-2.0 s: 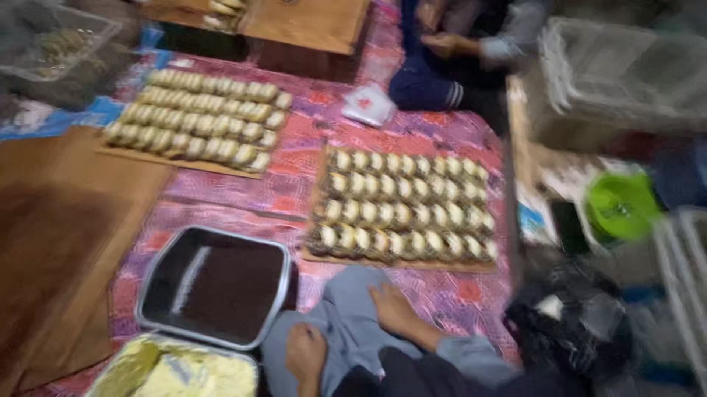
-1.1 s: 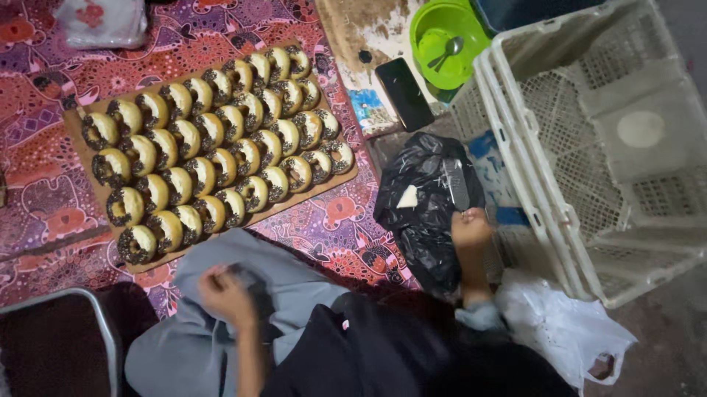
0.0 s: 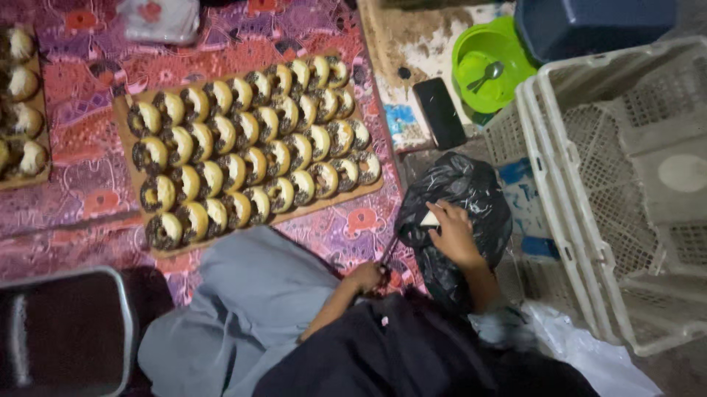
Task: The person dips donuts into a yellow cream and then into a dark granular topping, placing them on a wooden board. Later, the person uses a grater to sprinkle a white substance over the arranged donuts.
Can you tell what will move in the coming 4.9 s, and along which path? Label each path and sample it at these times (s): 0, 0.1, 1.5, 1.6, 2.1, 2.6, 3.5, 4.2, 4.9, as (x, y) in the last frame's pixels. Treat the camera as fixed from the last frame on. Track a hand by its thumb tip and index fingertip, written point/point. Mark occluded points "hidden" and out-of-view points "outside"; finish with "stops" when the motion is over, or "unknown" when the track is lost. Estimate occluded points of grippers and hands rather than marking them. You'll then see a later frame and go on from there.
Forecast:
metal hand grater: (389, 250) (385, 241) (200, 256) (198, 255) (224, 282) (237, 257) (250, 245) (274, 243) (288, 240)
small piece of white cheese: (430, 218) (433, 217) (198, 242) (196, 241) (217, 222) (239, 245) (243, 233) (266, 229) (283, 225)
left hand: (383, 262)/(380, 275) (381, 256)/(381, 274) (226, 261)/(230, 272) (225, 262)/(230, 271) (246, 288)/(252, 302) (257, 269)/(260, 282) (275, 254)/(282, 268) (299, 260)/(302, 266) (309, 257)/(312, 267)
right hand: (431, 231)/(430, 203) (433, 235)/(430, 209) (197, 252)/(192, 238) (196, 249)/(190, 237) (218, 231)/(215, 219) (243, 252)/(237, 239) (250, 240)/(241, 229) (270, 235)/(260, 225) (289, 229)/(278, 217)

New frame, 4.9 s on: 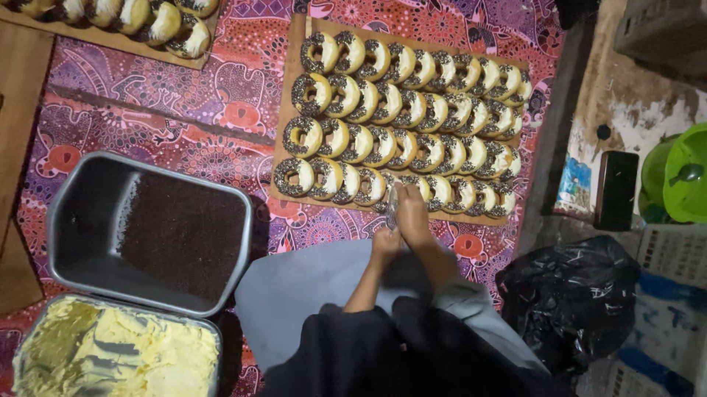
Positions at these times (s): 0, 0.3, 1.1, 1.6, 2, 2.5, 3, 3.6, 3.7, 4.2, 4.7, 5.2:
metal hand grater: (392, 208) (408, 213) (425, 210) (440, 218) (446, 189) (470, 197) (477, 217) (488, 190) (484, 196) (422, 226) (305, 146) (318, 181)
small piece of white cheese: (395, 193) (424, 192) (440, 184) (440, 179) (459, 178) (482, 176) (486, 168) (505, 168) (500, 171) (464, 177) (308, 147) (304, 143)
left hand: (400, 230)/(398, 241) (410, 236)/(406, 246) (429, 230)/(431, 250) (447, 238)/(447, 253) (453, 211)/(451, 222) (477, 221)/(473, 222) (479, 237)/(480, 248) (490, 209)/(483, 221) (488, 215)/(483, 230) (411, 249)/(419, 263) (312, 168)/(316, 181) (321, 195)/(324, 210)
right hand: (402, 201)/(397, 184) (426, 201)/(425, 186) (445, 192)/(443, 179) (453, 185)/(447, 170) (464, 186)/(457, 173) (488, 184)/(484, 169) (494, 176)/(491, 162) (506, 185)/(504, 170) (505, 183)/(500, 171) (469, 189)/(467, 180) (322, 155)/(310, 141) (322, 139)/(313, 130)

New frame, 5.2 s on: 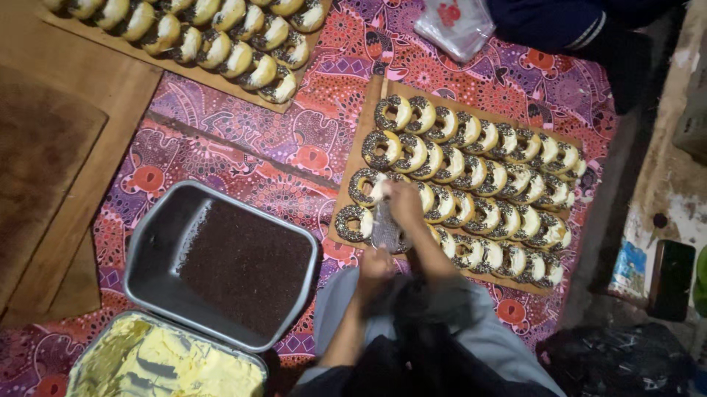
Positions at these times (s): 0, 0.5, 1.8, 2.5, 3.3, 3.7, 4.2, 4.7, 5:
metal hand grater: (384, 226) (399, 209) (434, 207) (450, 210) (489, 240) (550, 230) (549, 221) (553, 216) (555, 218)
small piece of white cheese: (379, 191) (408, 186) hidden hidden (536, 234) (570, 230) (561, 206) (558, 209) (558, 212)
left hand: (385, 240)/(387, 255) (403, 228)/(406, 243) (436, 232)/(438, 248) (452, 238)/(452, 254) (485, 267)/(482, 277) (540, 249)/(535, 263) (550, 240)/(542, 244) stops
right hand: (397, 189)/(389, 180) (411, 202)/(405, 191) (450, 209)/(445, 201) (468, 211)/(463, 205) (535, 253)/(540, 237) (573, 233)/(575, 230) (570, 212)/(567, 207) (571, 210)/(569, 206) (566, 214)/(565, 209)

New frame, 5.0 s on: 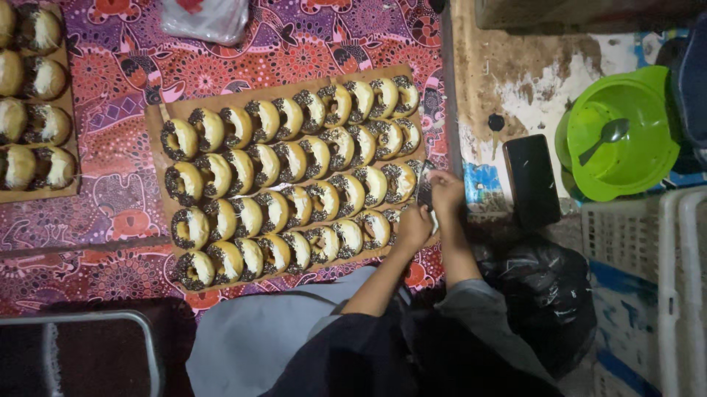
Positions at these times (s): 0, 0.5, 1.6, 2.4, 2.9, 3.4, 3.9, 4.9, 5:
metal hand grater: (424, 186) (425, 185) (423, 189) (419, 185) (419, 179) (429, 190) (427, 172) (377, 165) (376, 164)
left hand: (426, 207)/(422, 212) (425, 206)/(421, 210) (420, 209)/(417, 213) (419, 204)/(415, 207) (419, 204)/(415, 209) (427, 214)/(424, 216) (427, 199)/(427, 200) (385, 193)/(385, 194) (384, 194)/(385, 194)

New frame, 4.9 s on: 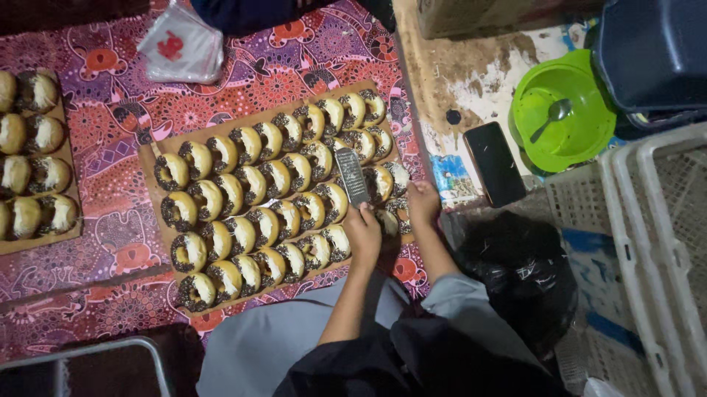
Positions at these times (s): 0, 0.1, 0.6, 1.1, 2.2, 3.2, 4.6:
metal hand grater: (352, 179) (351, 177) (397, 200) hidden (428, 279) (325, 260) (345, 267)
large block of white cheese: hidden hidden hidden hidden hidden (343, 262) (325, 230)
black plastic bag: (521, 281) (521, 281) (521, 281) (521, 281) (500, 255) (520, 286) (520, 286)
left hand: (363, 203)/(363, 205) (362, 205)/(363, 205) (402, 233)/(402, 233) (443, 271)/(438, 281) (435, 306)/(439, 316) (333, 281)/(342, 295) (353, 294)/(359, 300)
right hand: (410, 183)/(412, 184) (410, 177)/(409, 173) (457, 261)/(462, 263) (526, 286)/(543, 270) (499, 281)/(502, 268) (344, 264)/(347, 237) (326, 233)/(329, 200)

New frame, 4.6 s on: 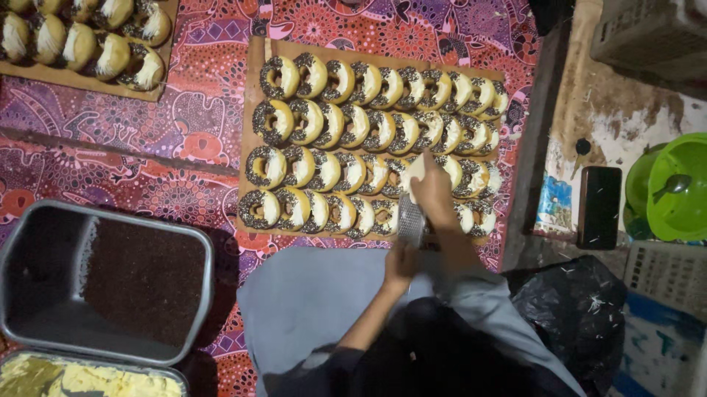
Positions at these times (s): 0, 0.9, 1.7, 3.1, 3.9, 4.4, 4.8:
metal hand grater: (411, 221) (435, 218) (452, 205) (373, 214) (298, 149) (313, 157) (330, 160)
large block of white cheese: (414, 176) (443, 156) (456, 149) (456, 177) (292, 124) (322, 121) (321, 122)
left hand: (410, 247)/(413, 255) (435, 242)/(437, 251) (453, 226)/(448, 235) (368, 235)/(377, 251) (308, 167)/(314, 182) (322, 182)/(326, 193) (337, 181)/(343, 195)
right hand: (415, 180)/(430, 150) (440, 154)/(455, 127) (454, 146)/(463, 121) (452, 178)/(463, 153) (293, 125)/(291, 101) (316, 123)/(324, 93) (325, 122)/(323, 101)

